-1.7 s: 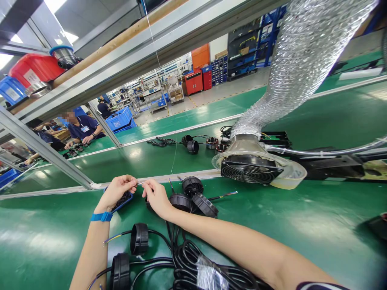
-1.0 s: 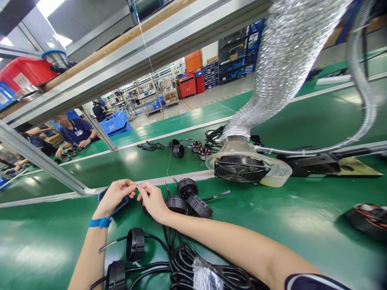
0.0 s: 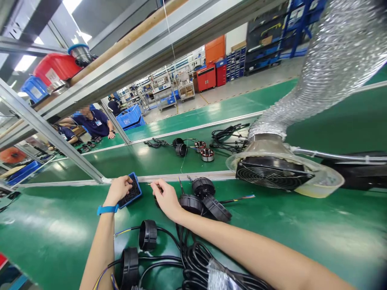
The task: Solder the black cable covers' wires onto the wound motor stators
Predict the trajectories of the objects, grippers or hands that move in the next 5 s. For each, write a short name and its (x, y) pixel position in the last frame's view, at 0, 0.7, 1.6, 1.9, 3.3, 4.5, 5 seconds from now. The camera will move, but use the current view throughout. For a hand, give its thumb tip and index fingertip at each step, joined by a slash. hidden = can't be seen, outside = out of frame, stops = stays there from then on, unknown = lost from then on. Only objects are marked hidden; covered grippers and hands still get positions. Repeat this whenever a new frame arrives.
left hand: (131, 186)/(132, 184) (149, 175)/(146, 170) (151, 176)/(149, 172) (151, 176)/(149, 172) (154, 175)/(152, 168) stops

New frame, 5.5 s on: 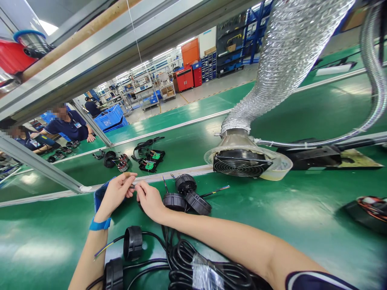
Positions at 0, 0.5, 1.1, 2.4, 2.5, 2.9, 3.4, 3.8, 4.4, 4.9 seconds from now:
black round cable cover with wires: hidden (141, 205) (140, 208) (171, 187) stops
black round cable cover with wires: (133, 242) (133, 242) (133, 242) (130, 255) (132, 249) (147, 210) (143, 215) (145, 208) stops
left hand: (136, 177)/(137, 176) (131, 184)/(130, 182) (138, 188)/(138, 184) (115, 191)/(116, 190) (114, 190)/(115, 190) (114, 188)/(117, 187) (113, 185)/(115, 187) (116, 183)/(115, 182) (128, 184)/(127, 174) (130, 182)/(129, 174)
right hand: (137, 186)/(135, 193) (138, 191)/(137, 195) (139, 191)/(137, 201) (112, 248)/(108, 248) (113, 241)/(113, 248) (134, 195)/(134, 200) (133, 197)/(128, 199) (137, 188)/(133, 191) (137, 185)/(138, 189) (138, 184)/(138, 189)

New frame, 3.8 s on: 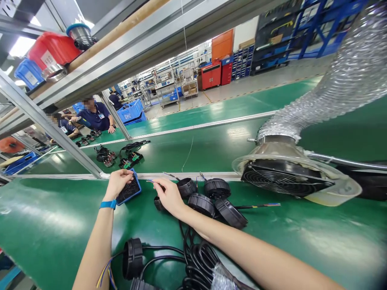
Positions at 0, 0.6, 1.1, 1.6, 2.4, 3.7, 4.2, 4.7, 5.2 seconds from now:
left hand: (134, 175)/(133, 174) (148, 177)/(146, 168) (149, 176)/(148, 168) (149, 175)/(147, 167) (153, 179)/(151, 174) (150, 174)/(147, 166) (151, 176)/(150, 168) (154, 177)/(152, 170) (150, 172)/(148, 164)

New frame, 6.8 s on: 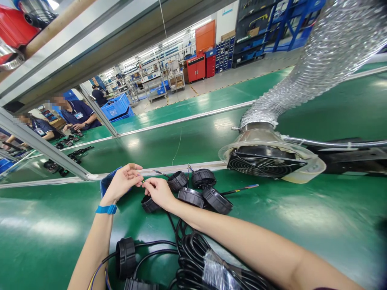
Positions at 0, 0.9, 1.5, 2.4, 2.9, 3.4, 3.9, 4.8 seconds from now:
black round cable cover with wires: (178, 181) (218, 183) (221, 178) stops
black round cable cover with wires: (151, 204) (179, 192) (198, 185) stops
black round cable cover with wires: (126, 258) (126, 258) (126, 258) (156, 211) (168, 203) (171, 201) (171, 201) (174, 202)
left hand: (145, 177)/(143, 169) (130, 170)/(129, 173) (116, 173)/(117, 173) (120, 176)/(118, 178) (116, 178)/(120, 178) (149, 165)/(145, 161) (148, 164)/(143, 159) (154, 168)/(150, 161)
right hand: (146, 183)/(143, 191) (179, 183)/(180, 185) (177, 183)/(170, 167) (154, 176)/(155, 181) (154, 174)/(155, 181) (159, 169)/(156, 171) (158, 169)/(155, 172) (158, 171)/(155, 174)

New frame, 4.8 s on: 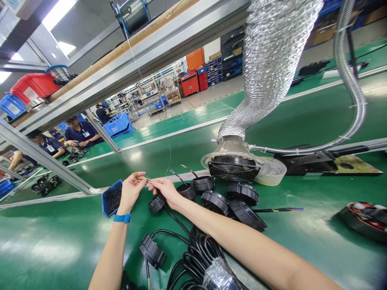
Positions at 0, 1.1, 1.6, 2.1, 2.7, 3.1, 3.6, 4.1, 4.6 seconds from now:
left hand: (147, 179)/(144, 173) (144, 176)/(140, 171) (143, 176)/(140, 171) (144, 176)/(141, 171) (148, 180)/(148, 173) (128, 182)/(128, 178) (138, 177)/(137, 174) (143, 176)/(140, 172) (146, 176)/(146, 174)

